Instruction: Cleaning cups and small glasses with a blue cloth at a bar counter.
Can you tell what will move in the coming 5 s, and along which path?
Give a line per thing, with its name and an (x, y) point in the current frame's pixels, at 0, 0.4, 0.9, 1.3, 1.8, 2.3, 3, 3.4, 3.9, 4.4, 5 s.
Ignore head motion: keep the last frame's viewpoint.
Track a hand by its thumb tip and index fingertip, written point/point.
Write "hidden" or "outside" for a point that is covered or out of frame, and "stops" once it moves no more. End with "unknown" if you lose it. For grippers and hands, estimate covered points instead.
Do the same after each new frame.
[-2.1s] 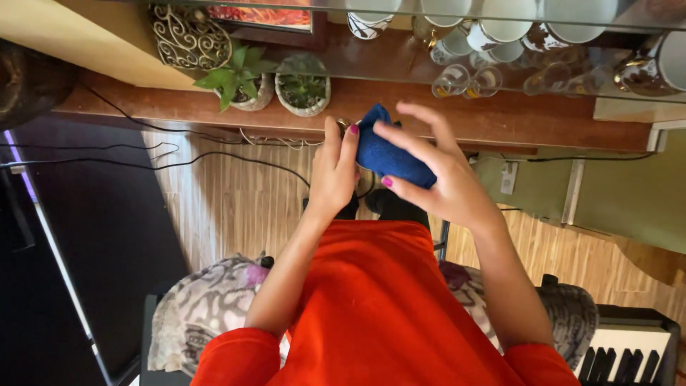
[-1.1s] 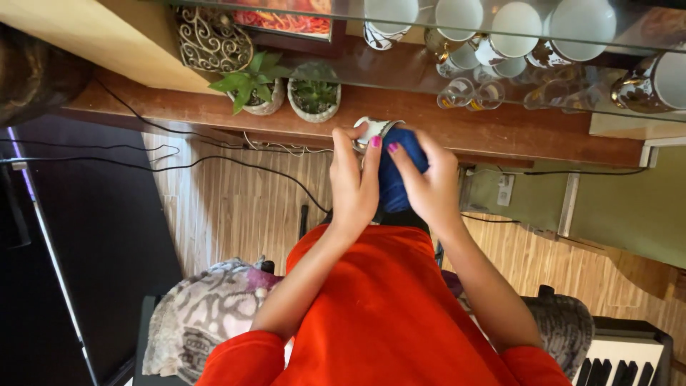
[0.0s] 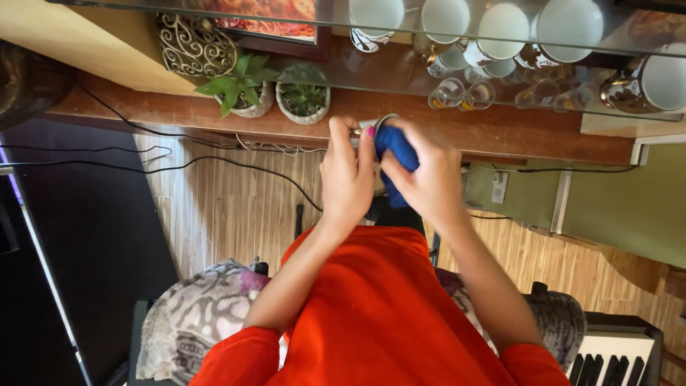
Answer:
blue cloth: (398, 159) (407, 150) (428, 149) (432, 138) (396, 142) (422, 153) (433, 156) (444, 163) (548, 156) (592, 123) (587, 113)
small white floral cup with gold handle: (375, 134) (366, 122) (392, 142) (399, 142) (376, 124) (394, 167) (384, 145) (414, 136) (544, 118) (583, 85) (581, 78)
left hand: (367, 132)/(353, 125) (366, 129)/(350, 129) (364, 131)/(361, 127) (382, 136)/(382, 158) (367, 141)/(378, 158) (372, 149)/(382, 160) (362, 122)/(347, 149) (401, 126)/(380, 149) (518, 125)/(507, 111) (556, 106)/(554, 101) (555, 99)/(548, 82)
right hand: (380, 161)/(382, 131) (412, 135)/(408, 119) (397, 165)/(426, 106) (443, 121)/(435, 102) (390, 137)/(409, 97) (430, 129)/(397, 122) (422, 149)/(426, 139) (428, 168)/(440, 131) (533, 153)/(563, 134) (579, 121)/(614, 98) (574, 113)/(606, 83)

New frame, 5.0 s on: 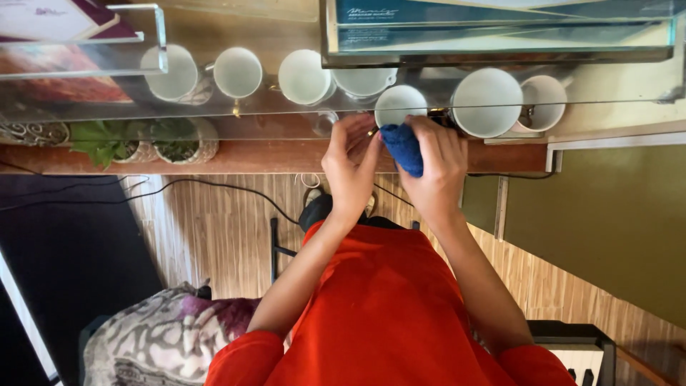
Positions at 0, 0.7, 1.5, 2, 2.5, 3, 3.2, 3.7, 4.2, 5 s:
blue cloth: (404, 148) (406, 149) (362, 186) (310, 181) (288, 155) (273, 150) (274, 151) (261, 162) (248, 168) (230, 188)
white cup with dark red ornate pattern and silver handle: hidden hidden hidden hidden hidden hidden hidden (257, 114) (243, 127) (224, 156)
left hand: (378, 134)/(367, 117) (385, 137)/(371, 130) (344, 167)/(338, 163) (292, 180)/(288, 166) (268, 162)/(256, 126) (264, 157)/(242, 121) (257, 156)/(233, 120) (249, 171)/(237, 123) (243, 178)/(233, 146) (229, 186)/(198, 151)
right hand: (400, 146)/(407, 120) (400, 149)/(412, 119) (354, 186)/(361, 163) (312, 194)/(309, 161) (290, 165)/(291, 120) (274, 156)/(261, 103) (273, 159)/(263, 111) (272, 177)/(259, 144) (258, 179)/(241, 152) (236, 187)/(222, 171)

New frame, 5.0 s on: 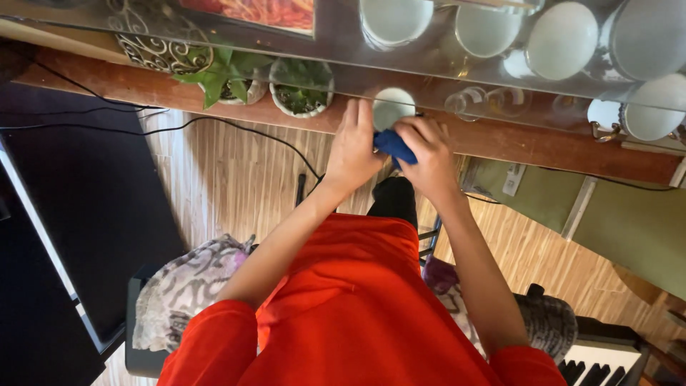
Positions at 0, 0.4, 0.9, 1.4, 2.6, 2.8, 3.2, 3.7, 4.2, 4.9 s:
blue cloth: (394, 147) (425, 189) (397, 200) (412, 213) (383, 200) (394, 193) (403, 218) (395, 169) (401, 202) (404, 174)
white cup with dark red ornate pattern and silver handle: (393, 110) (389, 150) (376, 187) (383, 198) (375, 204) (377, 197) (385, 206) (384, 183) (383, 196) (386, 188)
left hand: (383, 144)/(370, 100) (392, 177)/(381, 122) (388, 207)/(385, 164) (394, 217)/(396, 171) (380, 210)/(387, 170) (388, 194)/(391, 159) (389, 241)/(412, 192) (404, 187)/(391, 119) (379, 225)/(411, 188) (406, 185)/(399, 135)
right hand: (396, 147)/(395, 127) (408, 191)/(428, 153) (392, 219)/(384, 181) (398, 215)/(428, 177) (386, 213)/(383, 184) (385, 195)/(402, 170) (408, 225)/(383, 204) (383, 180)/(396, 167) (396, 216)/(380, 192) (390, 171)/(397, 162)

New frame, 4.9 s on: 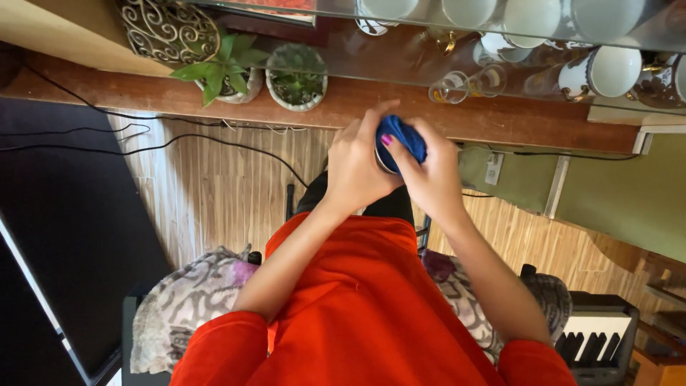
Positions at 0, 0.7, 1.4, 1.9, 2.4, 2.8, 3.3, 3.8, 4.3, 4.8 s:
blue cloth: (401, 143) (396, 168) (427, 143) (436, 139) (429, 125) (385, 136) (433, 129) (429, 144) (417, 136) (437, 128)
white cup with dark red ornate pattern and silver handle: (385, 155) (383, 163) (388, 152) (392, 133) (386, 139) (371, 113) (394, 150) (383, 149) (381, 152) (400, 148)
left hand: (405, 152)/(394, 100) (389, 195)/(409, 141) (407, 164)/(375, 151) (401, 130)/(363, 98) (382, 124)/(378, 108) (355, 124)/(367, 115) (361, 121)/(388, 140) (348, 110)/(367, 135) (345, 109)/(355, 146) (374, 120)/(377, 122)
right hand: (387, 141)/(393, 132) (393, 187)/(382, 158) (431, 162)/(428, 126) (424, 148)/(443, 117) (431, 119)/(454, 93) (379, 150)/(397, 118) (432, 135)/(432, 119) (410, 152)/(422, 135) (426, 139)/(416, 122) (426, 147)/(420, 121)

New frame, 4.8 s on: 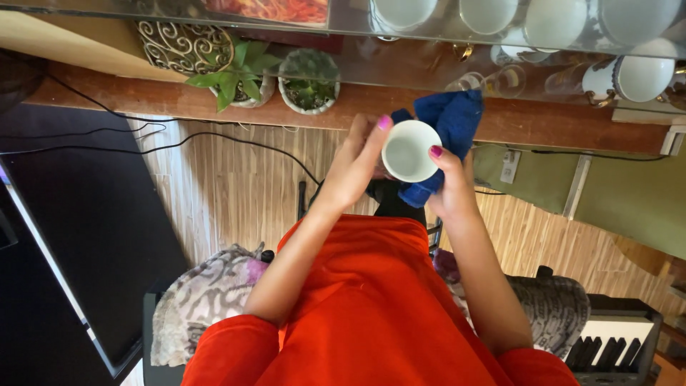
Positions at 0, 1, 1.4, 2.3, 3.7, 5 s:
blue cloth: (448, 131) (401, 168) (427, 150) (444, 152) (442, 118) (428, 109)
white cup with dark red ornate pattern and silver handle: (411, 151) (384, 182) (382, 163) (395, 156) (410, 73) (410, 40)
left hand: (384, 124)/(387, 125) (405, 185)/(377, 106) (403, 181)/(374, 118) (388, 134)/(382, 132) (412, 89)/(382, 65) (386, 64)/(356, 48)
right hand: (436, 150)/(430, 123) (396, 185)/(388, 141) (420, 150)/(422, 130) (439, 145)/(449, 119) (410, 112)/(450, 78) (403, 111)/(446, 76)

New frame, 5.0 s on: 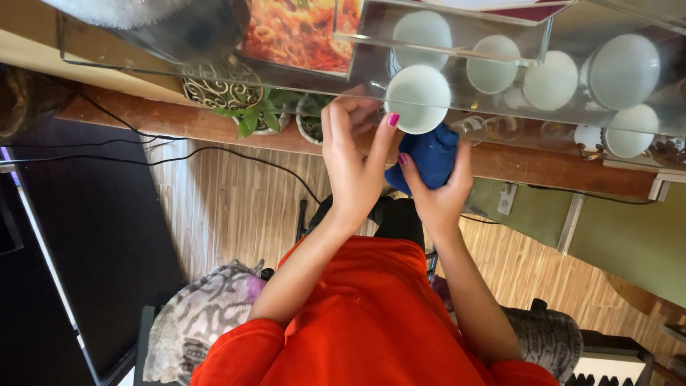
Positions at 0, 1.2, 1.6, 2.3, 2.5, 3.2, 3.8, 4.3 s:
blue cloth: (429, 157) (419, 158) (414, 158) (418, 160) (421, 172) (491, 205) (472, 167) (476, 188)
clear shot glass with yellow print: (469, 130) (469, 130) (469, 130) (469, 130) (469, 130) (469, 130) (469, 130) (456, 153)
left hand: (393, 118)/(366, 101) (383, 112)/(371, 98) (377, 104)/(371, 101) (376, 136)/(351, 126) (393, 168)/(381, 177) (485, 186)/(475, 183) (453, 167)/(470, 119) (462, 171)/(467, 136)
right hand: (405, 156)/(447, 128) (396, 157)/(429, 130) (392, 158)/(424, 129) (396, 161)/(429, 133) (400, 172)/(429, 145) (474, 203)/(502, 175) (467, 176)/(477, 151) (470, 196)/(473, 170)

